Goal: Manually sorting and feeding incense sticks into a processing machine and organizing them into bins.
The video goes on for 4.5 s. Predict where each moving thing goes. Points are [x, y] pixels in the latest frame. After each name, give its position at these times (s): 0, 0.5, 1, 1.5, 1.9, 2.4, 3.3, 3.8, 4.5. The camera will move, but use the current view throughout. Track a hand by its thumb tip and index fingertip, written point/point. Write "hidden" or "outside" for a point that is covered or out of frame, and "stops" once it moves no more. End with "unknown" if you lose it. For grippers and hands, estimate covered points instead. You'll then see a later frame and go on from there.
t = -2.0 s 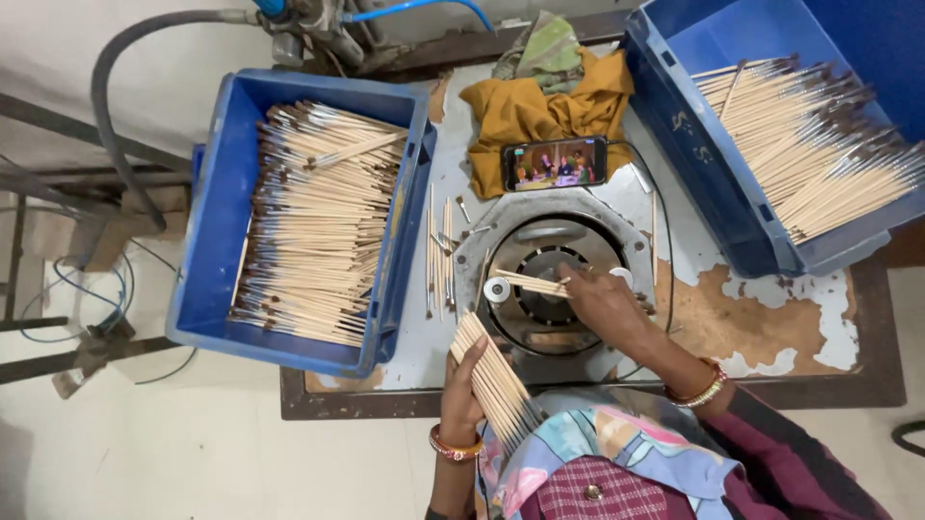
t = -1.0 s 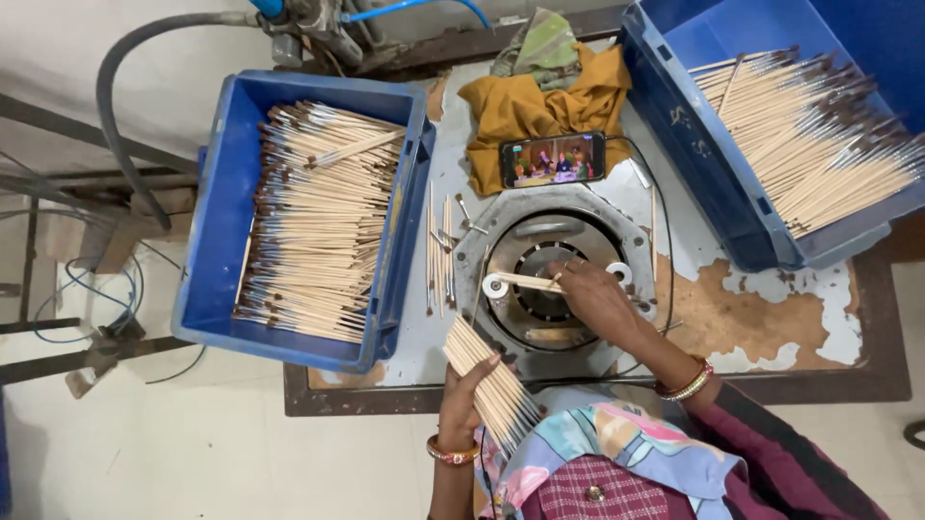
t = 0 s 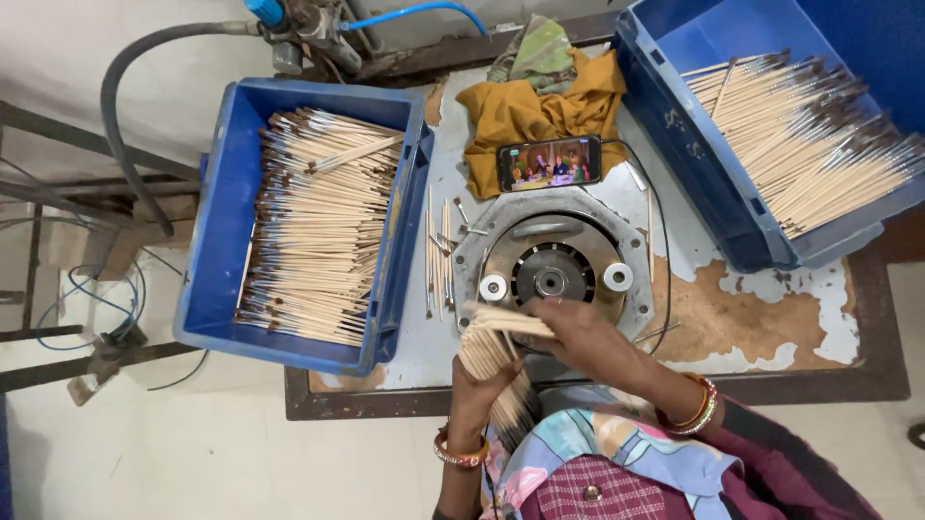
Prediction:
large bundle of wooden brush sticks: [497, 378] [492, 379] [508, 377] [514, 372] [513, 374] [490, 382] [488, 391] [489, 389] [487, 403]
small bunch of wooden brush sticks: [541, 326] [561, 294] [562, 302] [559, 303] [559, 309] [596, 306] [645, 297] [563, 294] [560, 299]
left hand: [517, 363]/[506, 339] [497, 362]/[492, 345] [522, 362]/[512, 339] [531, 367]/[516, 342] [532, 366]/[516, 342] [492, 351]/[489, 339] [480, 356]/[482, 349] [502, 375]/[497, 360] [492, 369]/[491, 363]
right hand: [538, 331]/[530, 309] [571, 295]/[557, 277] [539, 316]/[547, 322] [536, 316]/[541, 320] [533, 317]/[546, 324] [575, 309]/[569, 315] [612, 293]/[615, 274] [555, 307]/[544, 287] [565, 295]/[550, 279]

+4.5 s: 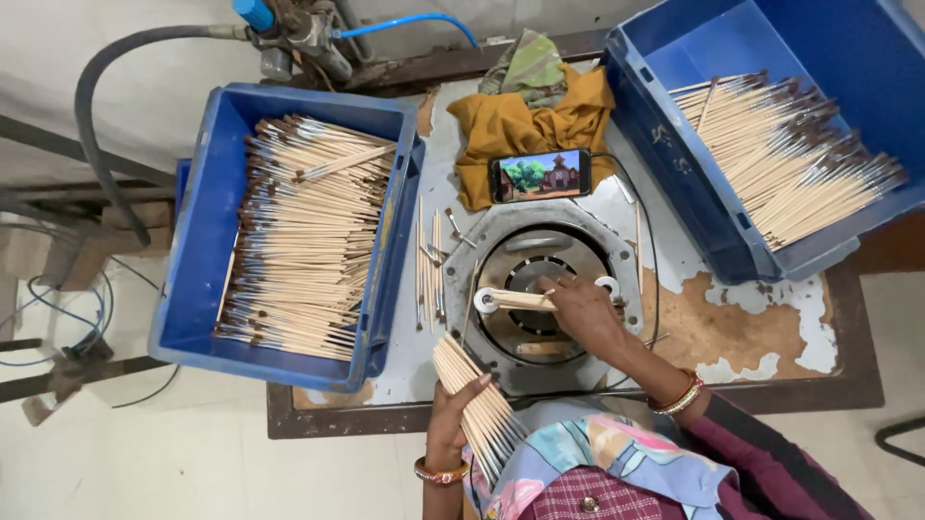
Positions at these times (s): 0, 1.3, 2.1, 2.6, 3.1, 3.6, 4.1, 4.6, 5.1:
large bundle of wooden brush sticks: [478, 406] [487, 373] [486, 371] [487, 384] [485, 379] [505, 387] [490, 392] [509, 386] [490, 387]
small bunch of wooden brush sticks: [552, 302] [579, 286] [597, 296] [554, 307] [568, 294] [548, 361] [571, 300] [556, 352] [571, 297]
left hand: [484, 372]/[483, 366] [497, 359]/[493, 347] [502, 363]/[498, 349] [499, 374]/[495, 358] [495, 365]/[486, 351] [523, 377]/[515, 351] [489, 365]/[488, 356] [531, 383]/[523, 353] [486, 361]/[487, 354]
right hand: [558, 298]/[543, 282] [577, 304]/[566, 277] [575, 321]/[569, 295] [547, 323]/[540, 294] [571, 295]/[557, 268] [547, 362]/[539, 343] [571, 297]/[555, 276] [542, 367]/[539, 343] [574, 300]/[563, 271]

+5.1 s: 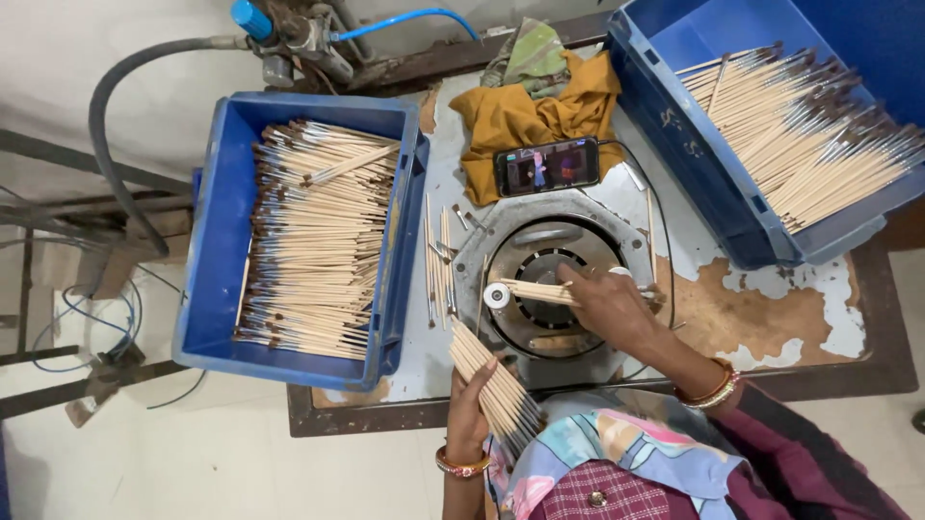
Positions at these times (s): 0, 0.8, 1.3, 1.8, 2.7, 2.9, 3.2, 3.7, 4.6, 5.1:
large bundle of wooden brush sticks: [494, 387] [494, 383] [502, 381] [491, 384] [496, 395] [498, 381] [494, 368] [498, 388] [499, 381] [491, 377]
small bunch of wooden brush sticks: [572, 295] [574, 297] [547, 351] [572, 289] [576, 302] [555, 321] [604, 291] [565, 307] [552, 336] [580, 292]
left hand: [490, 361]/[491, 353] [489, 356]/[491, 348] [525, 374]/[515, 349] [489, 362]/[492, 354] [498, 366]/[495, 354] [519, 372]/[511, 352] [510, 360]/[507, 346] [515, 372]/[508, 360] [521, 375]/[514, 356] [492, 363]/[489, 353]
right hand: [576, 297]/[563, 268] [579, 294]/[564, 277] [544, 358]/[537, 337] [566, 294]/[555, 272] [569, 298]/[557, 272] [550, 329]/[537, 303] [585, 304]/[574, 280] [555, 318]/[551, 290] [546, 348]/[537, 325] [571, 298]/[553, 269]

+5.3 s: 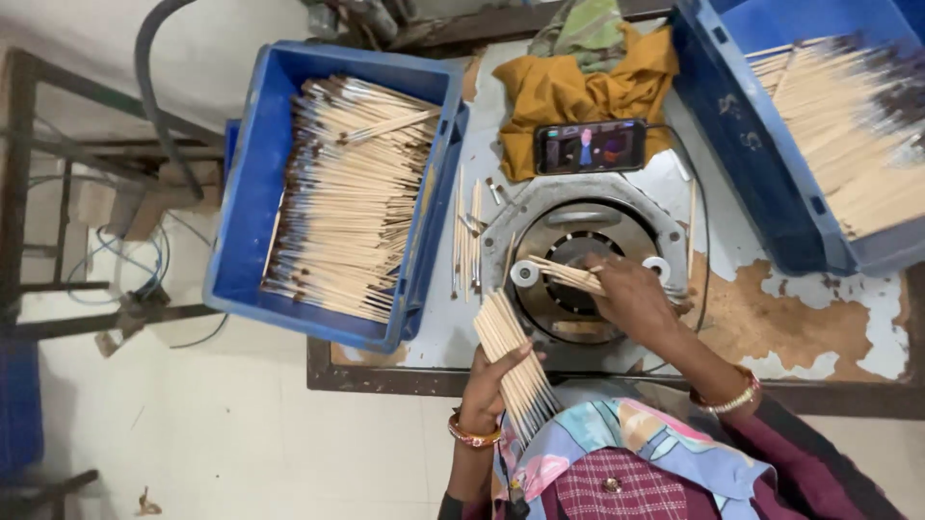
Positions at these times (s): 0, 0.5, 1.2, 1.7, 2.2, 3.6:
large bundle of wooden brush sticks: [515, 364] [520, 369] [534, 356] [540, 360] [538, 360] [506, 363]
small bunch of wooden brush sticks: [601, 285] [624, 292] [609, 305] [608, 312] [604, 315] hidden
left hand: [524, 356]/[522, 341] [529, 342]/[530, 330] [553, 350]/[545, 334] [562, 358]/[549, 337] [561, 361]/[547, 339] [519, 339]/[508, 325]
right hand: [596, 298]/[586, 269] [616, 297]/[606, 267] [574, 309]/[584, 310] [570, 311]/[581, 301] [572, 313]/[578, 309] [728, 418]/[719, 399]

